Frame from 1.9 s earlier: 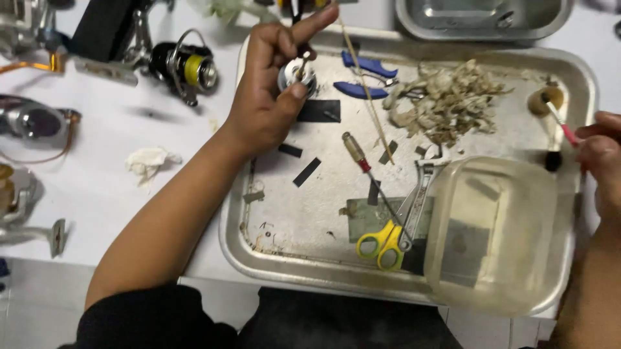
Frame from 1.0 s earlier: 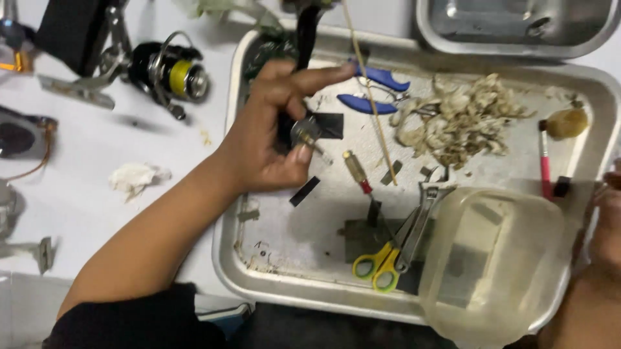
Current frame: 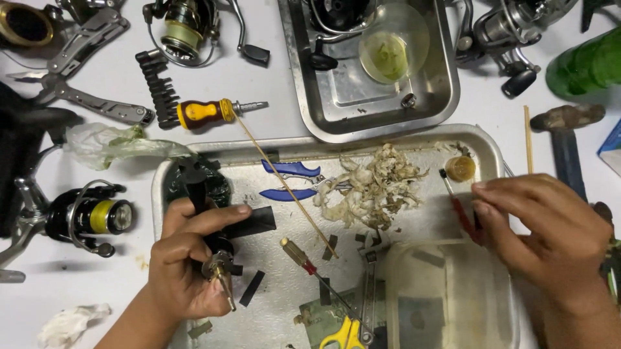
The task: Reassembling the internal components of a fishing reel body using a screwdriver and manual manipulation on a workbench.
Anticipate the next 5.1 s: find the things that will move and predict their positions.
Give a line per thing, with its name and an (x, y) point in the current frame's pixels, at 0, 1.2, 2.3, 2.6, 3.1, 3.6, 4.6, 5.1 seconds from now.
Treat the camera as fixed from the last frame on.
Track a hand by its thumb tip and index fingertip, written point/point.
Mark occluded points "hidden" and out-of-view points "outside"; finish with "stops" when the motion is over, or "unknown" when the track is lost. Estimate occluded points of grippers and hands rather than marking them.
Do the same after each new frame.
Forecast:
black fishing reel body: (213, 250) (215, 248) (216, 253) (203, 250) (192, 248) (192, 244) (177, 241) (176, 242)
left hand: (227, 277)/(200, 261) (219, 275)/(201, 271) (227, 279)/(205, 264) (216, 279)/(196, 254) (204, 269)/(187, 250) (206, 267)/(185, 249) (185, 256)/(174, 235) (183, 258)/(175, 233)
right hand: (480, 202)/(479, 194) (372, 110)/(365, 121) (350, 115)/(346, 122) (344, 123)/(340, 119) (356, 104)/(350, 109) (358, 118)/(332, 127) (343, 136)/(336, 136) (347, 137)/(339, 138)

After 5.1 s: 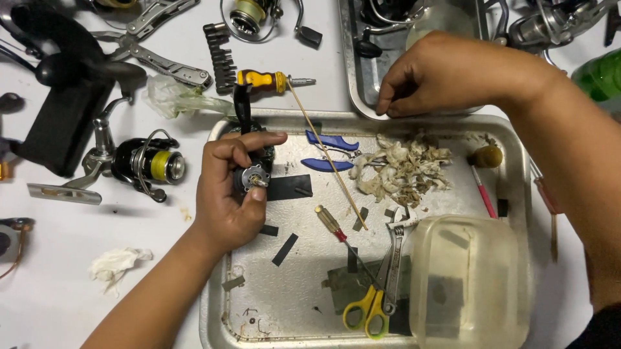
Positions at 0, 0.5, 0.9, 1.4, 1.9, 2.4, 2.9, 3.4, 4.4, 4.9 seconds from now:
black fishing reel body: (251, 171) (251, 168) (251, 172) (250, 197) (251, 197) (252, 201) (301, 200) (299, 175) (295, 178) (294, 189)
left hand: (258, 183)/(248, 165) (258, 182)/(245, 162) (257, 182)/(246, 166) (258, 205)/(248, 182) (259, 209)/(252, 181) (262, 213)/(252, 185) (312, 218)/(309, 178) (306, 190)/(306, 159) (302, 191)/(305, 162) (303, 204)/(307, 170)
right hand: (393, 111)/(383, 112) (393, 109)/(380, 108) (381, 183)/(367, 180) (344, 217)/(333, 216) (349, 215)/(334, 213) (370, 209)/(359, 200) (471, 190)/(465, 177) (419, 176)/(381, 146) (425, 180)/(402, 151) (361, 221)/(356, 214)

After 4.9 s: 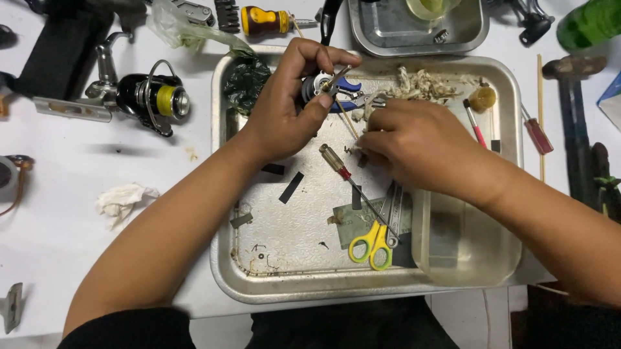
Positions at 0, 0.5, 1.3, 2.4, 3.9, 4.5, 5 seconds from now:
black fishing reel body: (319, 86) (315, 83) (327, 95) (330, 96) (330, 84) (331, 86) (330, 90)
tiny dark screw: hidden hidden (351, 99) (350, 102) (343, 84) (348, 85) (346, 89)
left hand: (330, 94)/(330, 72) (326, 90)/(325, 70) (340, 111)/(342, 86) (341, 113)/(345, 90) (336, 90)/(339, 76) stops
right hand: (371, 152)/(366, 146) (354, 149)/(367, 152) (353, 100)/(356, 100) (356, 100)/(356, 100) (347, 84)/(347, 85) (354, 88)/(351, 84) (348, 89)/(354, 87)

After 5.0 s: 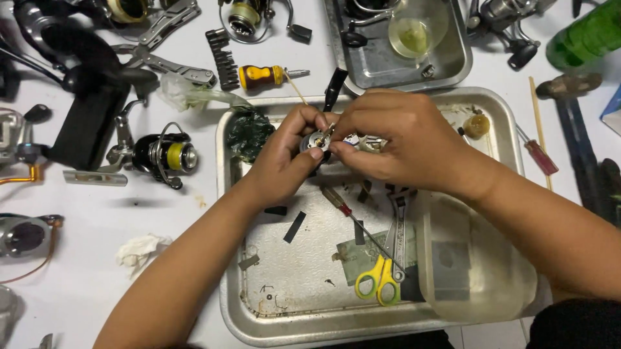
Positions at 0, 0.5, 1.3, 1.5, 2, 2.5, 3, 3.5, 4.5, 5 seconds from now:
black fishing reel body: (316, 142) (320, 142) (296, 131) (298, 133) (303, 138) (311, 146) (315, 158) (317, 156) (319, 161) (319, 162)
left hand: (321, 147)/(324, 132) (325, 151)/(327, 134) (303, 136)/(303, 121) (305, 139)/(306, 123) (309, 145)/(311, 129) (319, 156)/(325, 138) (323, 170)/(325, 146) (326, 168)/(324, 151) (329, 177)/(328, 152) (327, 180)/(328, 153)
right hand: (330, 143)/(336, 141) (330, 152)/(332, 139) (349, 190)/(356, 186) (345, 188)/(357, 185) (346, 190)/(350, 186) (368, 161)/(362, 161) (363, 132)/(353, 120) (384, 113)/(375, 112) (348, 161)/(332, 141) (358, 147)/(348, 136)

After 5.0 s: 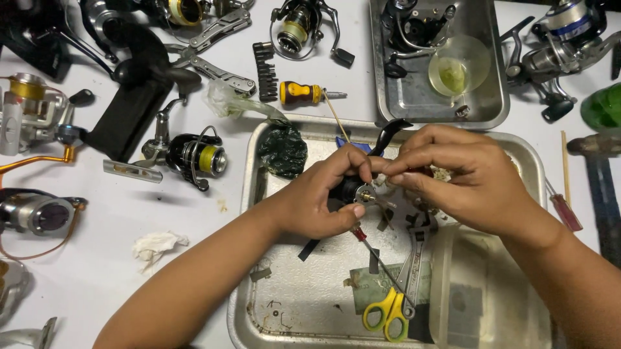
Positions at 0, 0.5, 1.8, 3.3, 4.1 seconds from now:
right hand: (396, 180)/(388, 169) (381, 190)/(372, 176) (406, 167)/(403, 158) (379, 192)/(366, 179) (373, 191)/(369, 179)

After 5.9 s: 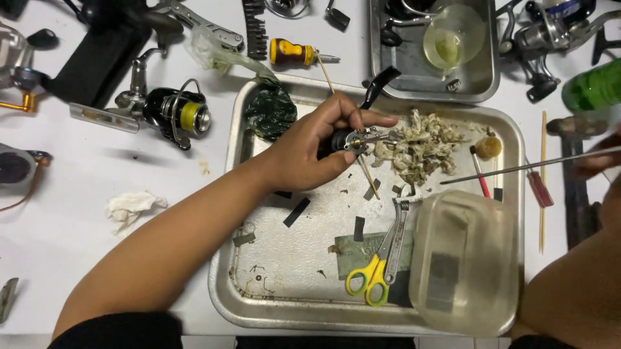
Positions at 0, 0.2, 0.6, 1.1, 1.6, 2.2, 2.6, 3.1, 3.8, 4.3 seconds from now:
black fishing reel body: (346, 141) (349, 149) (351, 156) (351, 155) (350, 154) (351, 153) (350, 153) (351, 151) (354, 151) (332, 112)
long screwdriver with clear and red handle: hidden (548, 161) (533, 146) (512, 145) (513, 145) (498, 151) (492, 145) (490, 151) (492, 148) (445, 129)
left hand: (352, 152)/(353, 133) (353, 164)/(359, 146) (354, 174)/(363, 152) (348, 173)/(360, 152) (351, 171)/(360, 151) (355, 170)/(361, 150) (355, 170)/(360, 150) (353, 170)/(358, 147) (357, 170)/(362, 148) (341, 123)/(337, 106)

